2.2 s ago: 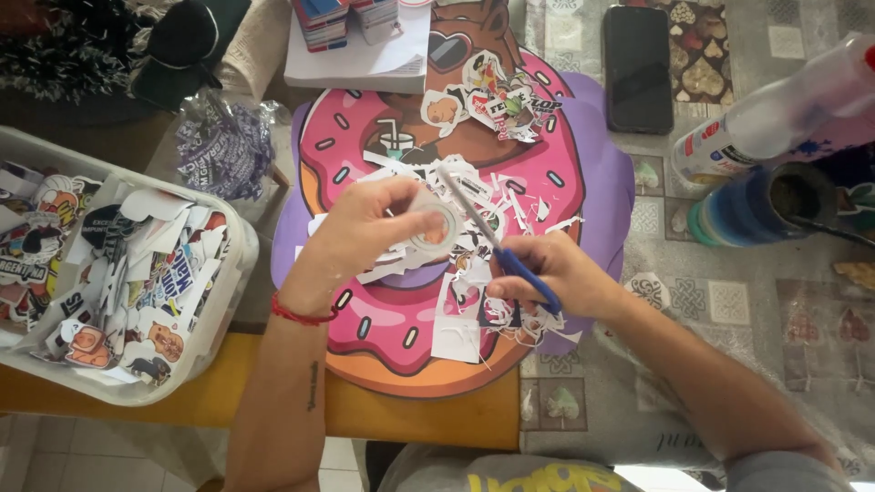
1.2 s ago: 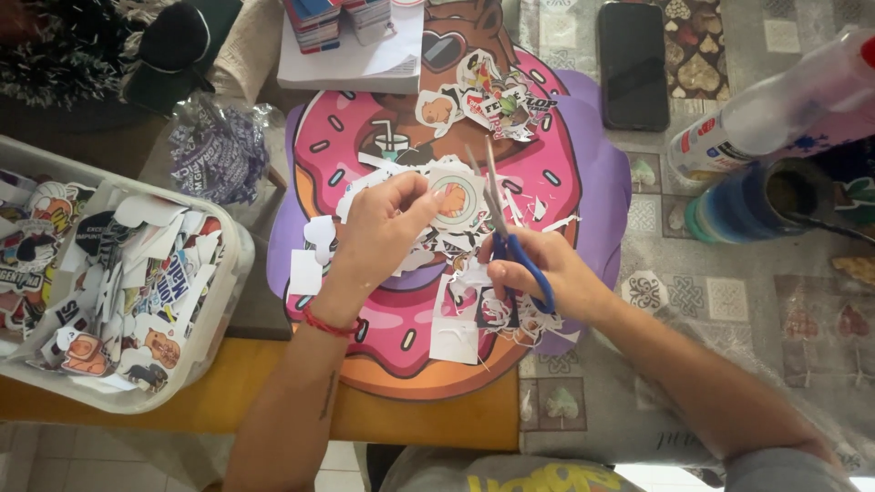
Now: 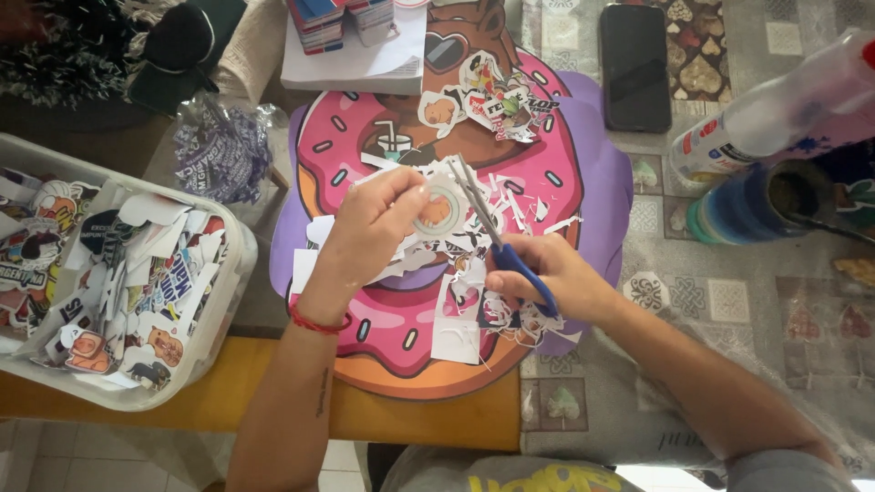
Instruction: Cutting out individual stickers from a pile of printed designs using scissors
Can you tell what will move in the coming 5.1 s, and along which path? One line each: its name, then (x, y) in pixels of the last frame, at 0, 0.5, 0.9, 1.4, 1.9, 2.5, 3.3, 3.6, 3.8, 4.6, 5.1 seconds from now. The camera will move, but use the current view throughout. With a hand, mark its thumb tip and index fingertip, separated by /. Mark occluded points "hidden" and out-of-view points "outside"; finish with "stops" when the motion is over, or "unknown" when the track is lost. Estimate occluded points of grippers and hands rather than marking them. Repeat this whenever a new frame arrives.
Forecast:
blue-handled scissors: (498, 245) (491, 254) (490, 253) (491, 254) (506, 229) (543, 205) (591, 166) (596, 164) (596, 162) (621, 160) (545, 194)
round sticker with orange center: (437, 209) (438, 229) (436, 228) (428, 222) (404, 181) (432, 115) (426, 120) stops
left hand: (420, 189)/(428, 210) (435, 211)/(437, 222) (433, 204)/(434, 218) (430, 204)/(428, 210) (408, 166)/(406, 174) (419, 90)/(408, 93) (451, 204)/(447, 182) (445, 184)/(443, 185) (493, 236)/(479, 234) (524, 240)/(525, 229) (467, 249)/(480, 242)
right hand: (477, 286)/(489, 288) (475, 301)/(488, 297) (477, 303)/(491, 299) (480, 306)/(497, 301) (489, 255)/(492, 269) (557, 204)/(521, 237) (585, 170)/(543, 176) (595, 167)/(547, 173) (594, 165)/(546, 173) (616, 166)/(569, 171) (513, 230)/(503, 189)

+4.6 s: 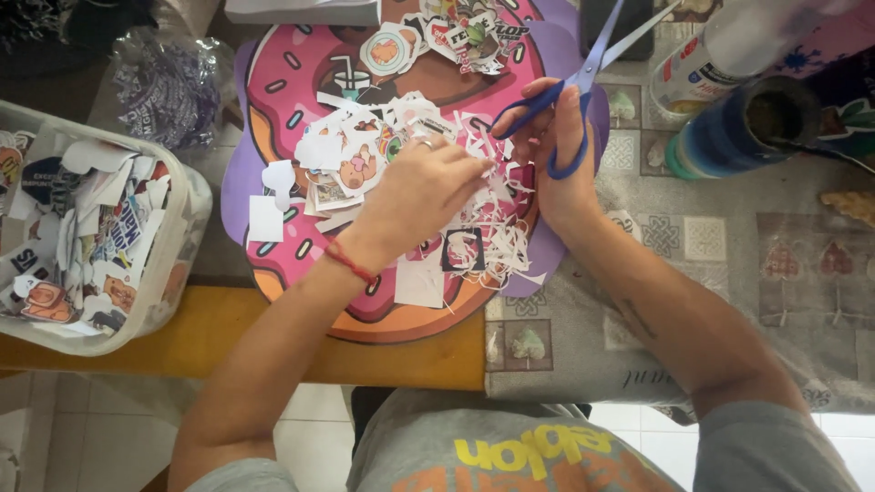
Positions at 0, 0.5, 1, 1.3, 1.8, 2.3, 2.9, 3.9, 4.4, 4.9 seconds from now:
blue-handled scissors: (581, 82) (503, 126) (506, 146) (476, 150) (523, 117) (505, 126) (516, 120) (508, 132) (480, 150) (453, 177)
square sticker with tan cartoon animal: (418, 284) (418, 284) (418, 284) (418, 284) (418, 284) (420, 282) (433, 267) (449, 187) (405, 135) (402, 133)
left hand: (487, 180)/(489, 169) (429, 192)/(443, 186) (394, 198)/(422, 175) (399, 224)/(426, 208) (409, 299)/(409, 262) (422, 289)/(403, 252) (419, 288)/(418, 254) (427, 183)/(429, 200) (400, 140)/(399, 150) (403, 133)/(404, 161)
right hand: (572, 88)/(529, 100) (466, 165)/(462, 125) (472, 206)/(453, 150) (452, 204)/(440, 167) (500, 145)/(485, 132) (478, 165)/(467, 137) (489, 154)/(476, 132) (459, 180)/(467, 147) (453, 182)/(452, 182) (437, 215)/(431, 217)

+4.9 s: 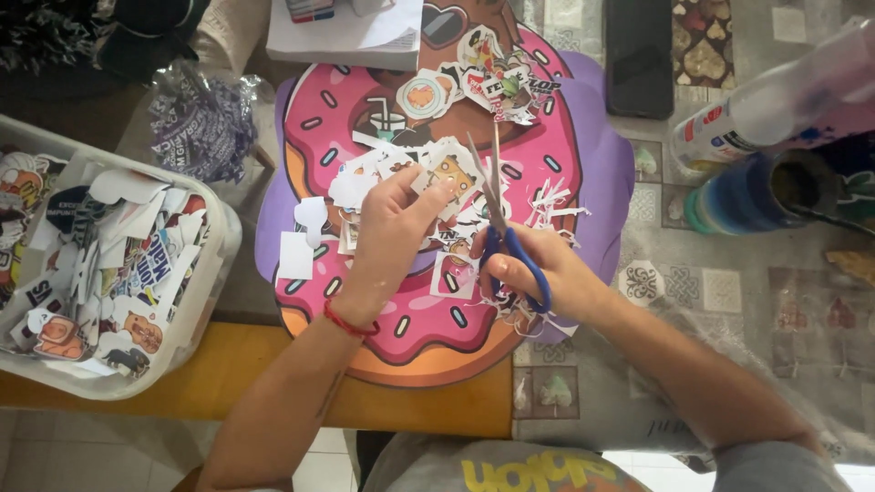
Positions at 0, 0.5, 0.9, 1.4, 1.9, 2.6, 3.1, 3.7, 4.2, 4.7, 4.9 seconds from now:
square sticker with tan cartoon animal: (450, 180) (457, 180) (455, 178) (454, 189) (445, 183) (449, 205) (435, 210) (439, 198) (433, 191) (430, 183) (433, 193)
left hand: (452, 181)/(451, 208) (457, 189)/(460, 213) (457, 183)/(457, 196) (450, 194)/(457, 202) (449, 195)/(457, 188) (458, 214)/(455, 196) (441, 212)/(444, 207) (442, 202)/(442, 190) (424, 189)/(438, 176) (411, 171)/(428, 145) (421, 184)/(429, 159)
right hand: (484, 264)/(471, 262) (480, 259)/(472, 265) (478, 262)/(482, 267) (477, 265)/(477, 259) (480, 269)/(487, 267) (474, 276)/(482, 267) (476, 288)/(488, 275) (477, 282)/(495, 278) (478, 282)/(497, 277) (479, 281)/(491, 275) (475, 283)/(489, 276)

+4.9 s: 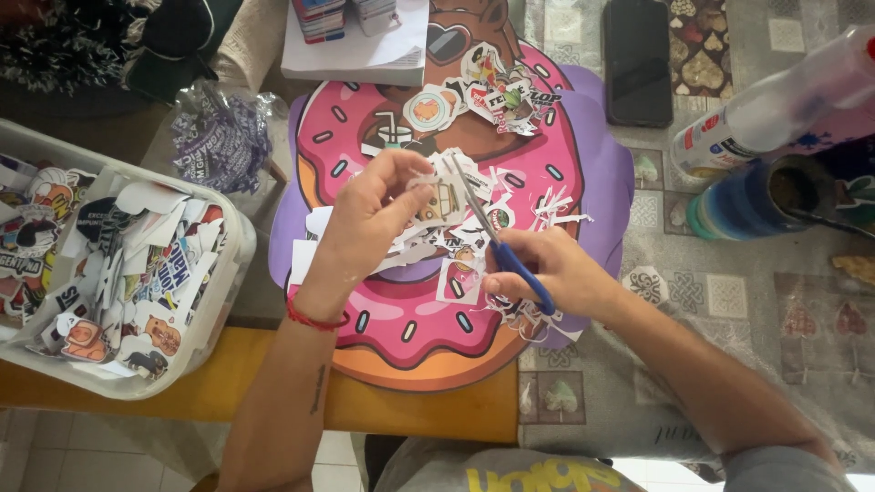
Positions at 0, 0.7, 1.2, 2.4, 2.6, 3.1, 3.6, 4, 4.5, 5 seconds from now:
blue-handled scissors: (495, 242) (497, 243) (556, 187) (583, 172) (580, 170) (576, 176) (574, 175) (573, 175) (591, 169) (583, 171)
square sticker with tan cartoon animal: (436, 200) (434, 199) (429, 104) stops
white sticker with dark green round design: hidden hidden hidden (481, 202) (465, 191) (426, 183) (408, 168) (404, 172) hidden hidden
left hand: (425, 191)/(433, 168) (427, 189)/(430, 162) (416, 82)/(427, 77) (481, 212)/(487, 190) (464, 189)/(468, 173) (411, 168)/(430, 159) (393, 155)/(404, 139) (359, 155)/(383, 140) (442, 188)/(441, 175) (401, 170)/(407, 148)
right hand: (478, 287)/(492, 280) (482, 287)/(498, 283) (532, 202)/(532, 216) (559, 178)/(538, 186) (558, 179)/(541, 191) (553, 184)/(538, 193) (552, 184)/(538, 195) (552, 183)/(536, 192) (573, 170)/(545, 182) (562, 178)/(536, 191)

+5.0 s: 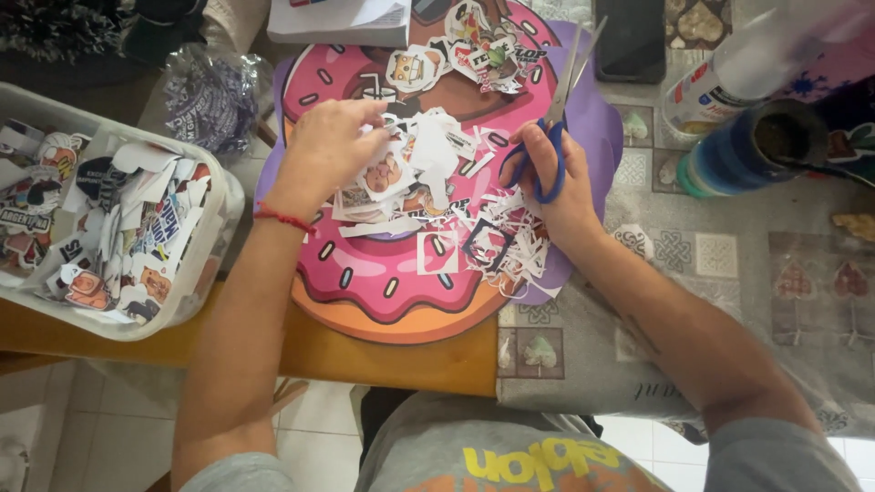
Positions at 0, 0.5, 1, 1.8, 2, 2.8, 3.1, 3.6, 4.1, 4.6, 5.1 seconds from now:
blue-handled scissors: (552, 120) (550, 120) (547, 124) (546, 124) (549, 122) (499, 146) (461, 136) (383, 174) (399, 162) (413, 161) (429, 212)
pile of uncut stickers: (396, 171) (396, 171) (396, 171) (396, 171) (396, 171) (392, 171) (387, 177) (375, 182) (370, 178) (374, 177) (379, 173)
left hand: (383, 133)/(390, 112) (350, 175)/(366, 156) (434, 190)/(440, 190) (427, 188)/(425, 183) (365, 155)/(365, 161) (398, 195)/(386, 157) (386, 159)/(418, 132) (388, 158)/(426, 144) (390, 148)/(424, 140) (386, 148)/(419, 138) (378, 152)/(420, 137)
right hand: (530, 127)/(508, 143) (527, 127)/(508, 143) (527, 127)/(508, 142) (526, 127)/(507, 143) (526, 128)/(506, 143) (461, 177)/(459, 146) (426, 170)/(438, 157) (372, 225)/(354, 141) (368, 202)/(379, 166) (386, 202)/(386, 155) (414, 227)/(405, 200)

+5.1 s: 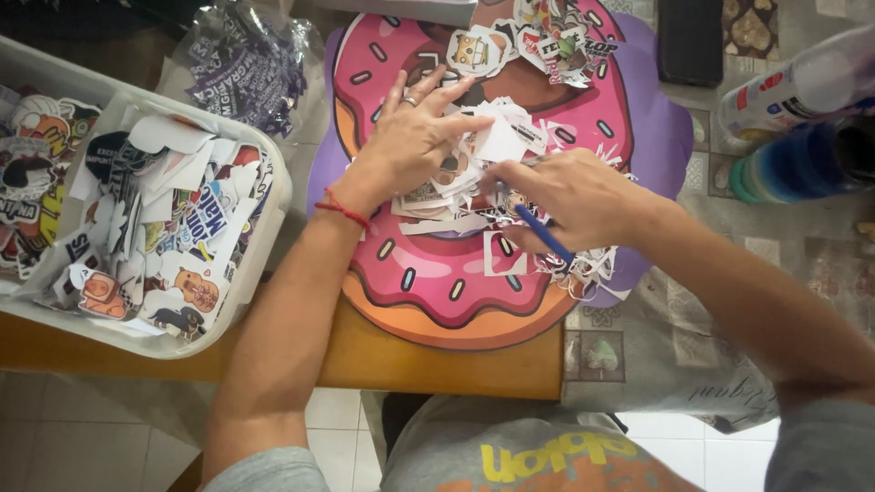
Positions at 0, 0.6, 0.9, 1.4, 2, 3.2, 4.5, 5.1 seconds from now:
blue-handled scissors: (520, 209) (548, 220) (520, 177) (527, 170) (561, 149) (655, 124) (501, 128) (569, 111)
pile of uncut stickers: (458, 164) (459, 165) (457, 165) (458, 164) (454, 150) (468, 147) (440, 145) (453, 145)
left hand: (442, 139)/(490, 125) (448, 165)/(488, 122) (451, 146)/(489, 118) (447, 139)/(486, 112) (484, 197)/(480, 187) (436, 150)/(461, 159) (495, 159)/(493, 134) (490, 144)/(489, 135)
right hand: (506, 225)/(488, 195) (529, 242)/(521, 207) (505, 227)/(487, 188) (529, 227)/(541, 196) (550, 206)/(536, 185) (597, 170)/(614, 130) (508, 145)/(510, 107) (574, 151)/(581, 108)

